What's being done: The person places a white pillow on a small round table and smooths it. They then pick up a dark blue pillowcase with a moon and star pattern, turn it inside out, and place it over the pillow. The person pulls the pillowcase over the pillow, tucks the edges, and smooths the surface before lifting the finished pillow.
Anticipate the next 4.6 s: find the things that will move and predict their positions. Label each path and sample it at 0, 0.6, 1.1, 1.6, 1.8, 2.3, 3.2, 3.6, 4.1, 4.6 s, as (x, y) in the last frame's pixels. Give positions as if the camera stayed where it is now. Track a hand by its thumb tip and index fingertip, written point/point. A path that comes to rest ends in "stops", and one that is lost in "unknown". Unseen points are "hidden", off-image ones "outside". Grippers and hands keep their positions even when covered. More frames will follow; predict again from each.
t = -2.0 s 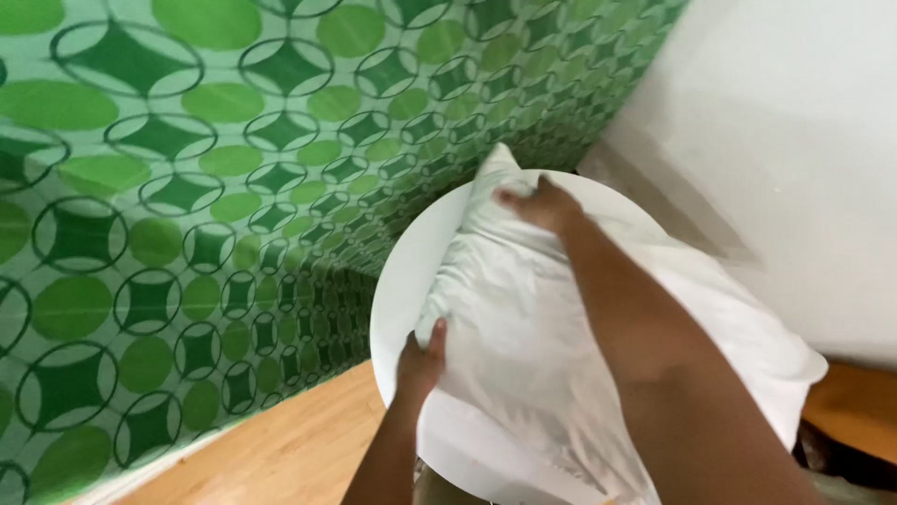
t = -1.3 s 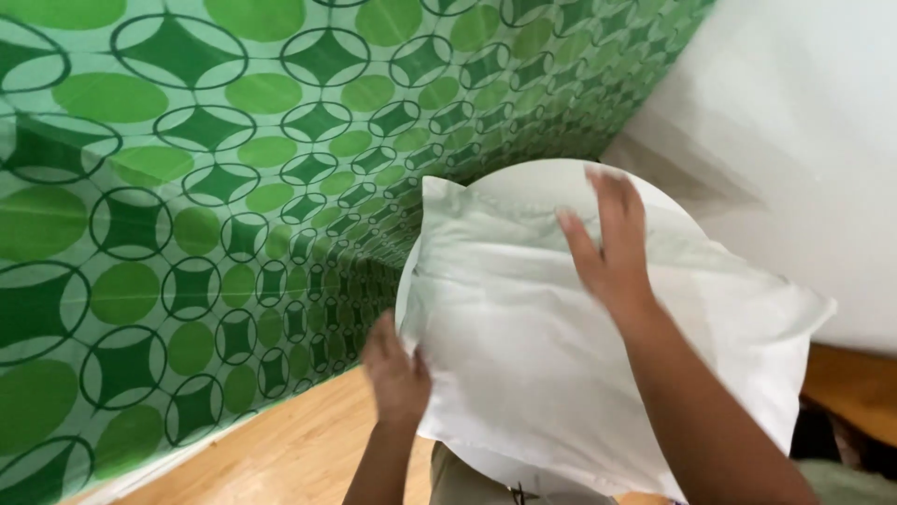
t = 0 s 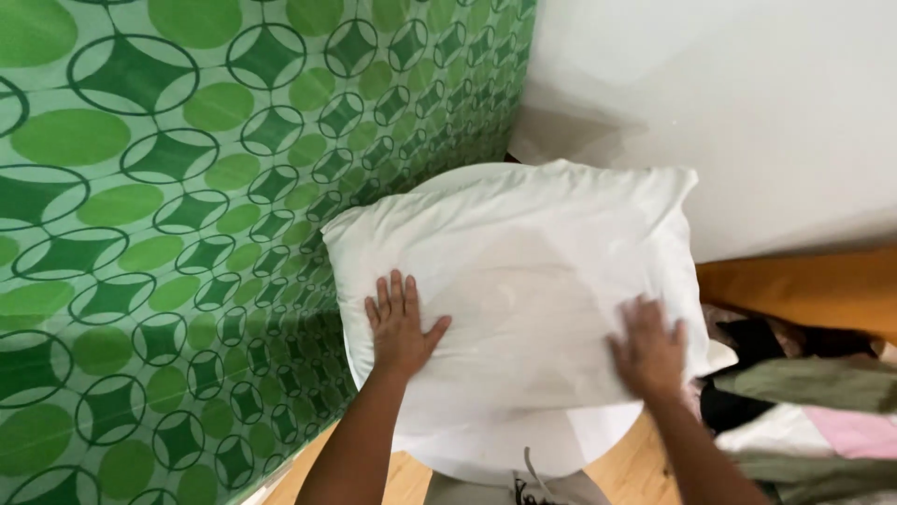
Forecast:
white pillow: (519, 292) (512, 270) (499, 292) (505, 292) (505, 294) (504, 304) (518, 368) (517, 330) (516, 325) (522, 328)
left hand: (448, 316)/(406, 274) (498, 261)/(479, 218) (496, 329)/(475, 268) (496, 284)/(468, 244) (465, 317)/(438, 280) (478, 435)/(440, 363) (342, 255)/(346, 230) (467, 332)/(458, 293) (466, 289)/(436, 254) (456, 279)/(435, 247)
right hand: (598, 335)/(609, 299) (531, 248)/(553, 219) (543, 254)/(550, 216) (542, 254)/(550, 229) (533, 292)/(542, 256) (666, 357)/(693, 351) (794, 235)/(828, 215) (497, 328)/(522, 287) (579, 279)/(600, 254) (605, 295)/(633, 264)

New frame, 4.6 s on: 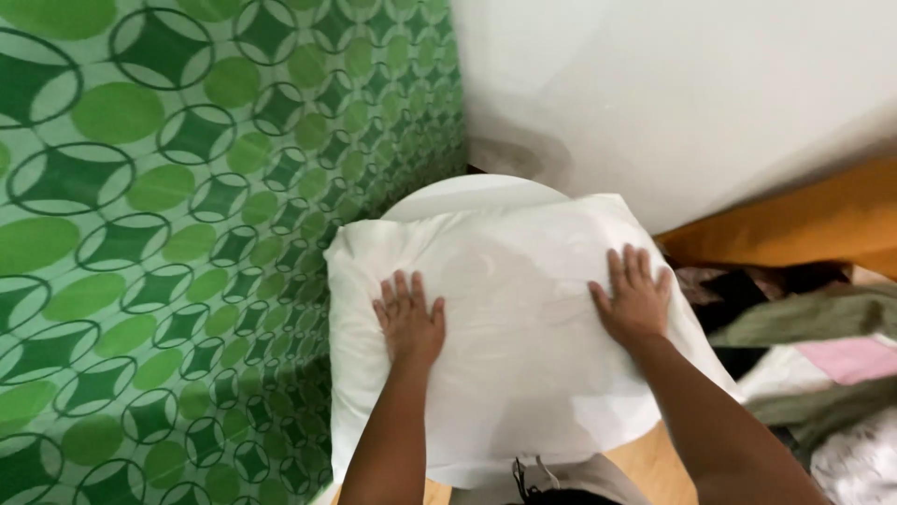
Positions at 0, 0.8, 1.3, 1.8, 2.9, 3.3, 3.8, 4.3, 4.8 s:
white pillow: (516, 334) (484, 346) (502, 366) outside outside outside outside outside outside
left hand: (441, 298)/(415, 271) (446, 417)/(431, 374) (472, 409)/(450, 383) outside outside outside outside outside outside
right hand: (589, 285)/(610, 249) (534, 426)/(579, 381) (556, 490)/(587, 482) outside outside outside outside unknown

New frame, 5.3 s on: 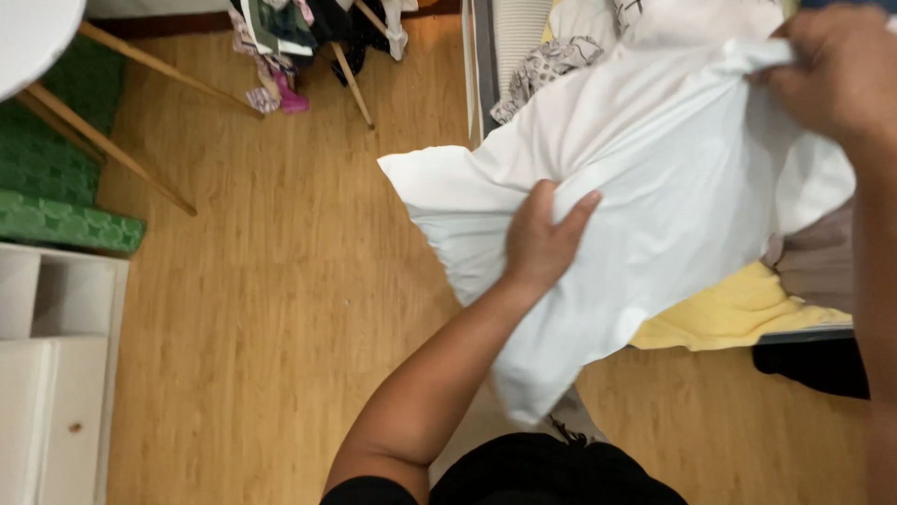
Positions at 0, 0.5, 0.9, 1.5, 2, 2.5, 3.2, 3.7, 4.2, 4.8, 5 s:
white pillow: (631, 189) (703, 166) (699, 181) stops
left hand: (601, 203)/(570, 207) (761, 285)/(725, 228) (753, 297)/(710, 229) outside outside outside outside outside unknown

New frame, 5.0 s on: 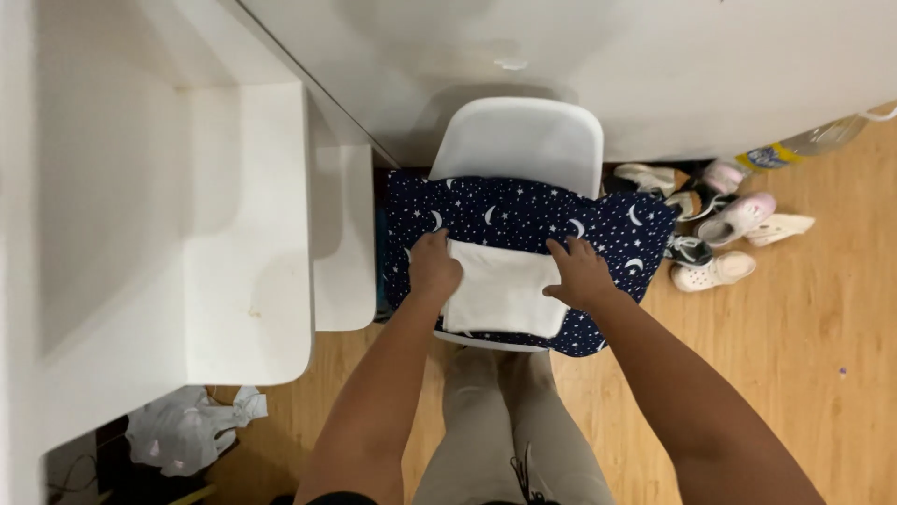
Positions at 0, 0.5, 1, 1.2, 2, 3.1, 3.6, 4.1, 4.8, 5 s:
navy moon-and-star pillow: (521, 260) (524, 272) (623, 349) (829, 450) outside outside outside outside outside outside
white pillowcase: (502, 290) (497, 304) (633, 363) outside outside outside outside outside outside outside
left hand: (452, 261)/(447, 238) (460, 303)/(456, 280) (585, 327)/(598, 308) (814, 437)/(847, 417) outside outside outside outside outside outside
right hand: (543, 292)/(547, 247) (535, 307)/(537, 297) (689, 381)/(703, 371) outside outside outside outside outside outside outside

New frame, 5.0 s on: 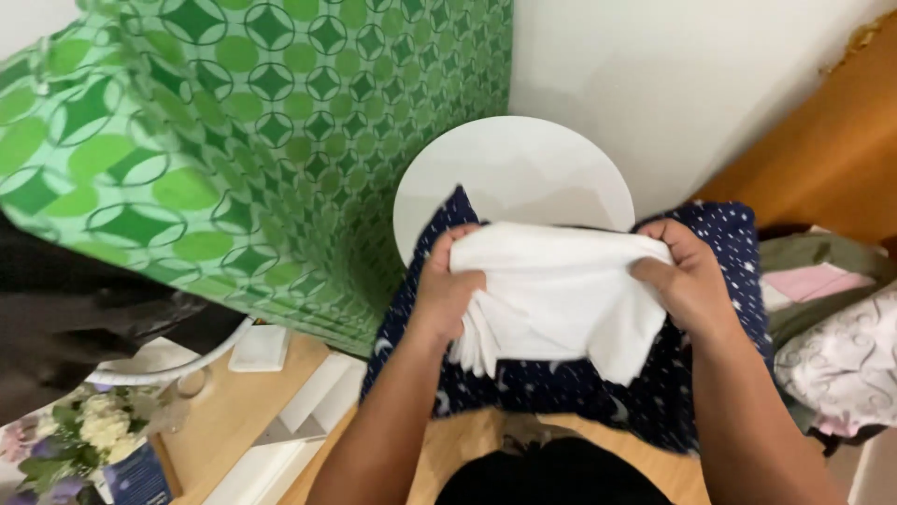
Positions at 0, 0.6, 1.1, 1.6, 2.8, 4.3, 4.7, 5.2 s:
navy moon-and-star pillow: (575, 323) (560, 140) (517, 187) (514, 199) (525, 260) (528, 250) (529, 253) (545, 247)
white pillowcase: (555, 295) (511, 135) (529, 189) (516, 225) (560, 310) (528, 214) (527, 234) (580, 238)
left hand: (483, 276)/(479, 228) (470, 171)/(433, 161) (480, 202)/(466, 176) (479, 233)/(464, 197) (486, 332)/(449, 316) (521, 226)/(509, 199) (520, 270)/(506, 236) (498, 233)/(493, 215)
right hand: (635, 266)/(636, 243) (548, 71)/(544, 56) (573, 194)/(587, 188) (557, 239)/(563, 234) (605, 330)/(611, 331) (527, 219)/(560, 197) (537, 235)/(559, 213) (626, 215)/(621, 209)

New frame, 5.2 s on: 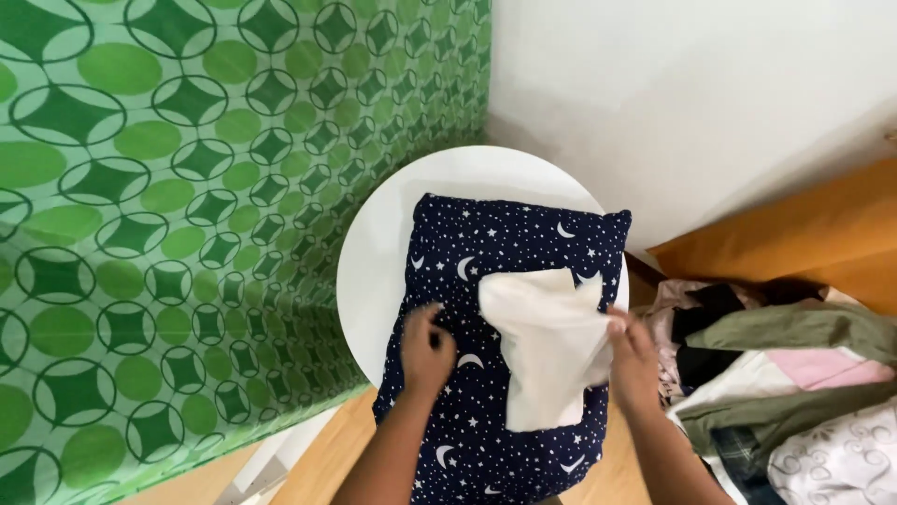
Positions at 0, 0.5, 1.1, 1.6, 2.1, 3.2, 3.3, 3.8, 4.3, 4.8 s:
navy moon-and-star pillow: (505, 351) (510, 338) (506, 329) (506, 374) (503, 386) stops
white pillowcase: (547, 344) (515, 354) (521, 339) (519, 384) (547, 244) (546, 294) (561, 299) (558, 224) (533, 298) (552, 316)
left hand: (447, 330)/(441, 304) (509, 273)/(482, 241) (506, 289)/(481, 247) (494, 311)/(485, 290) (477, 235)/(474, 239) (267, 132)/(276, 125) (273, 142)/(283, 145) (441, 251)/(372, 180) (526, 292)/(537, 284) (501, 270)/(510, 275)
right hand: (605, 322)/(600, 307) (491, 305)/(515, 264) (498, 291)/(520, 251) (514, 335)/(548, 282) (646, 259)/(640, 243) (682, 289)/(676, 255) (721, 260)/(712, 237) (731, 255)/(726, 236) (578, 304)/(577, 282) (605, 304)/(606, 309)

